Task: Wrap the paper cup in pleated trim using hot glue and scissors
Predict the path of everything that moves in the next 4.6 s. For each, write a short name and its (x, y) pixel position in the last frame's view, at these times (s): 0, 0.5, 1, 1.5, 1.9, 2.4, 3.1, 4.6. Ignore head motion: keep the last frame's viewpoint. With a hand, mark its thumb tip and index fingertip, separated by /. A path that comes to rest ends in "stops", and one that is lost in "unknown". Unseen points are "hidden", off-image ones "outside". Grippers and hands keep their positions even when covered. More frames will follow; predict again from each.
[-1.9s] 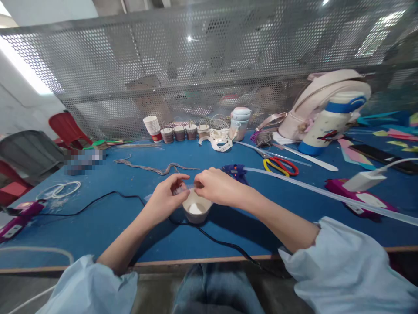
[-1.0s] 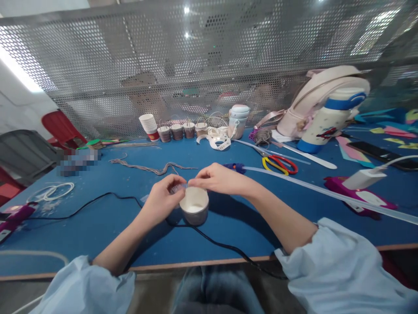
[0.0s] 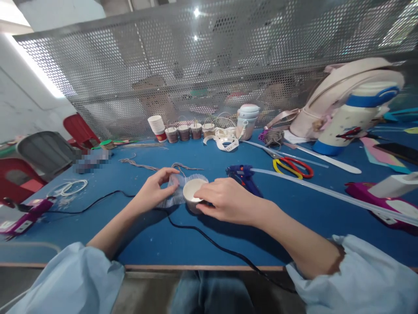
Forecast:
pale blue pleated trim: (176, 188) (177, 189) (180, 193) (180, 194) (178, 198) (175, 190) stops
blue hot glue gun: (243, 174) (243, 174) (243, 174) (243, 174) (243, 174) (243, 174) (245, 166) (223, 176)
left hand: (179, 184)/(180, 174) (181, 180)/(191, 174) (177, 193)/(195, 181) (180, 187)/(190, 181) (187, 184)/(190, 181) (184, 188)/(188, 175) (177, 183)/(185, 179) (180, 179)/(182, 182)
right hand: (198, 205)/(199, 202) (209, 194)/(208, 198) (208, 194)/(208, 197) (206, 195)/(205, 196) (204, 202)/(203, 203) (257, 191)/(263, 191) (238, 175)/(237, 179) (218, 189)/(220, 192)

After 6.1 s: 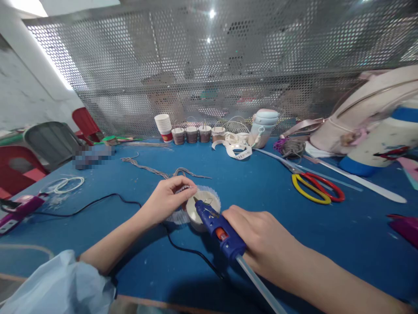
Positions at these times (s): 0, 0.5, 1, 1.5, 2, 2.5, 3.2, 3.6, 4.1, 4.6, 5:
pale blue pleated trim: (182, 209) (184, 212) (184, 213) stops
blue hot glue gun: (220, 229) (218, 230) (218, 231) (218, 232) (220, 229) (228, 211) (232, 207) (234, 204) (254, 195) (250, 178) (256, 182)
left hand: (198, 188)/(196, 192) (200, 187)/(197, 190) (200, 189)/(198, 191) (200, 190)/(197, 191) (201, 189)/(197, 192) (200, 188)/(196, 192) (201, 189)/(196, 192) (202, 190)/(197, 193) (202, 190)/(197, 194) (192, 199)/(192, 200) (191, 204)/(192, 204)
right hand: (227, 232)/(227, 234) (225, 229)/(227, 233) (224, 232)/(226, 233) (227, 232)/(228, 234) (233, 232)/(230, 235) (222, 218)/(231, 231) (221, 220)/(236, 236) (223, 215)/(241, 234) (243, 210)/(264, 230) (244, 179)/(247, 185) (261, 198)/(281, 210)

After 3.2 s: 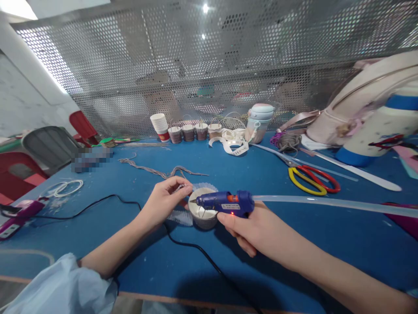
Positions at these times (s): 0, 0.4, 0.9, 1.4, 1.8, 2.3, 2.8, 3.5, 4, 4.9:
blue hot glue gun: (227, 202) (229, 199) (246, 189) (247, 173) (252, 177) (253, 171) stops
left hand: (196, 186)/(192, 189) (197, 187)/(194, 190) (197, 187)/(193, 191) (188, 196)/(188, 197) (187, 201)/(189, 201) (185, 200)/(189, 199) (185, 196)/(189, 195) (187, 196)/(193, 196) stops
right hand: (216, 216)/(231, 230) (218, 210)/(235, 228) (236, 204)/(257, 223) (241, 175)/(244, 180) (257, 193)/(277, 203) (216, 213)/(215, 217) (211, 217)/(205, 215) (203, 192)/(197, 192) (205, 192)/(200, 192) (203, 193)/(201, 194)

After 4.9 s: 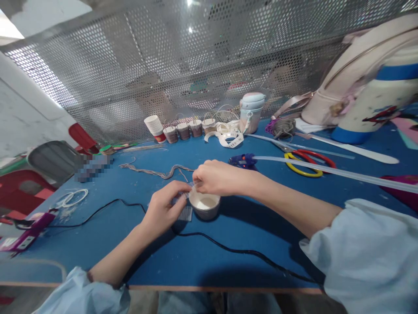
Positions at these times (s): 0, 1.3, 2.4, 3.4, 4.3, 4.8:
blue hot glue gun: (244, 162) (244, 166) (257, 183) (221, 206) (223, 202) (225, 198)
left hand: (184, 195)/(192, 192) (183, 187)/(190, 185) (194, 180)/(196, 179) stops
right hand: (200, 188)/(199, 189) (247, 173)/(256, 178) (243, 194)/(251, 199) (222, 215)/(223, 214) (216, 208)/(226, 216) (216, 204)/(219, 214)

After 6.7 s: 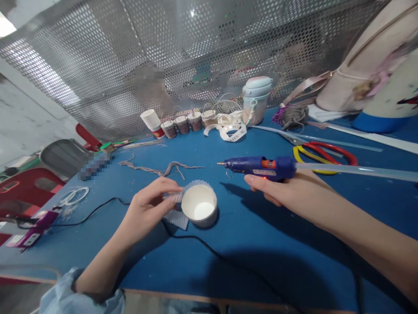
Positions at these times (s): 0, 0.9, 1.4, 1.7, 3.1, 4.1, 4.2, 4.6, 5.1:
yarn-wrapped paper cup: (200, 205) (200, 205) (200, 205) (197, 201) (191, 200) (194, 204) stops
pale blue pleated trim: (176, 205) (179, 212) (174, 210) (173, 210) (174, 192) (177, 190) stops
blue hot glue gun: (261, 167) (251, 170) (245, 168) stops
left hand: (177, 197)/(184, 193) (178, 208)/(185, 204) (175, 209)/(178, 196) (190, 223)/(179, 184) (180, 189)/(181, 184) (181, 190)/(183, 186) stops
right hand: (243, 176)/(254, 190) (252, 177)/(254, 179) (238, 226)/(229, 198) (204, 221)/(199, 183) (192, 181)/(185, 181) (193, 187)/(188, 188) (192, 189)/(188, 189) (190, 185)/(192, 188) (194, 190)/(192, 186)

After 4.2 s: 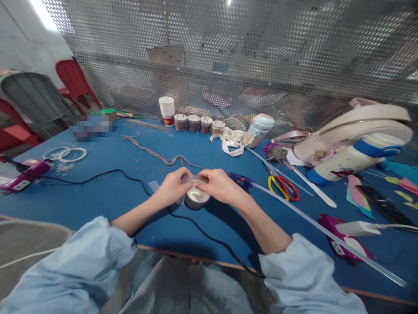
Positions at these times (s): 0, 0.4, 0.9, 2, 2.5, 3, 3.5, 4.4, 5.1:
pale blue pleated trim: (186, 181) (187, 181) (187, 182) (188, 182) (184, 187) (184, 190) (186, 191) (184, 184) (182, 184)
left hand: (190, 183)/(191, 180) (191, 184)/(192, 182) (191, 184)/(192, 182) (194, 184)/(193, 182) (196, 183)/(194, 175) (196, 181)/(195, 180) (196, 177)/(191, 184) (193, 197)/(196, 176) (183, 199)/(189, 179)
right hand: (199, 185)/(195, 183) (196, 180)/(196, 183) (199, 185)/(198, 181) (198, 185)/(200, 185) (228, 177)/(223, 176) (220, 198)/(209, 200) (223, 192)/(217, 198) (232, 194)/(223, 201) (218, 194)/(212, 179)

